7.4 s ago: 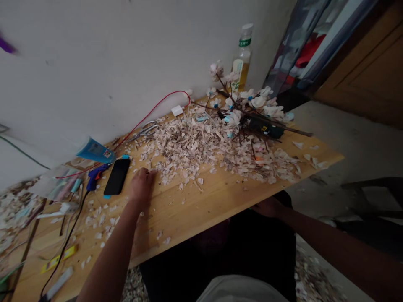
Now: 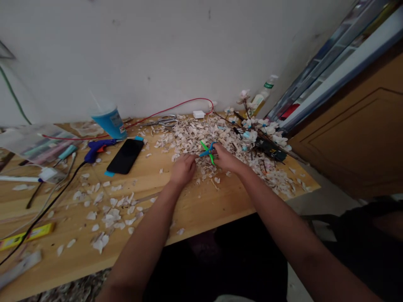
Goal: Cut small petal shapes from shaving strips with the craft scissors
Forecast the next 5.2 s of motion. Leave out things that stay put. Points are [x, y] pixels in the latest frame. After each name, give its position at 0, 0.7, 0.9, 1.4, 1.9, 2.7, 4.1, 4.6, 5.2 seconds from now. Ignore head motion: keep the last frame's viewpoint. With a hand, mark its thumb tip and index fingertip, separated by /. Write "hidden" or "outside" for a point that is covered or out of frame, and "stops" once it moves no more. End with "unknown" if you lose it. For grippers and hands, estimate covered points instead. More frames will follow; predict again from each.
blue and green craft scissors: [208, 152] [210, 149] [212, 155] [204, 162] [203, 161] [202, 162] [195, 157] stops
small pale shaving piece: [196, 159] [196, 155] [200, 155] [194, 157] [195, 158] [194, 159] [179, 154] [182, 153] [184, 153]
left hand: [194, 162]/[198, 159] [197, 154]/[200, 154] [197, 158]/[197, 155] [197, 160]/[194, 155] [197, 160]/[196, 157] [197, 161]/[196, 155] [176, 149]/[175, 152] [184, 152]/[182, 155] [184, 151]/[183, 154]
right hand: [214, 160]/[210, 153] [205, 153]/[207, 144] [204, 157]/[207, 148] [204, 163]/[200, 153] [206, 161]/[202, 153] [207, 161]/[202, 153] [199, 167]/[199, 158] [198, 167]/[199, 164] [199, 166]/[199, 166]

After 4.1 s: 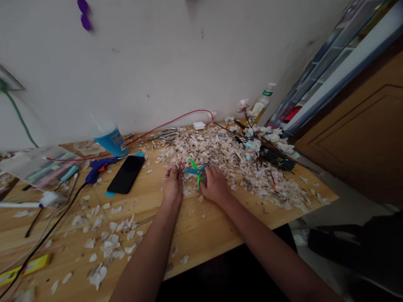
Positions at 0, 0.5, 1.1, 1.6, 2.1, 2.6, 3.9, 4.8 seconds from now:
blue and green craft scissors: [198, 171] [196, 173] [197, 172] [197, 172] [198, 171] [197, 171] [198, 172] [209, 171]
small pale shaving piece: [181, 169] [184, 168] [185, 168] [186, 167] [187, 169] [186, 168] [187, 167] [204, 168]
left hand: [177, 165]/[176, 167] [185, 167]/[183, 170] [185, 167]/[185, 169] [188, 168]/[187, 166] [189, 169]/[187, 171] [191, 171]/[190, 170] [187, 170]/[181, 164] [202, 176]/[196, 167]
right hand: [202, 181]/[202, 172] [201, 182]/[202, 178] [202, 180]/[202, 180] [203, 179]/[203, 177] [204, 179]/[203, 177] [204, 178]/[203, 176] [203, 182]/[203, 174] [204, 172]/[204, 169]

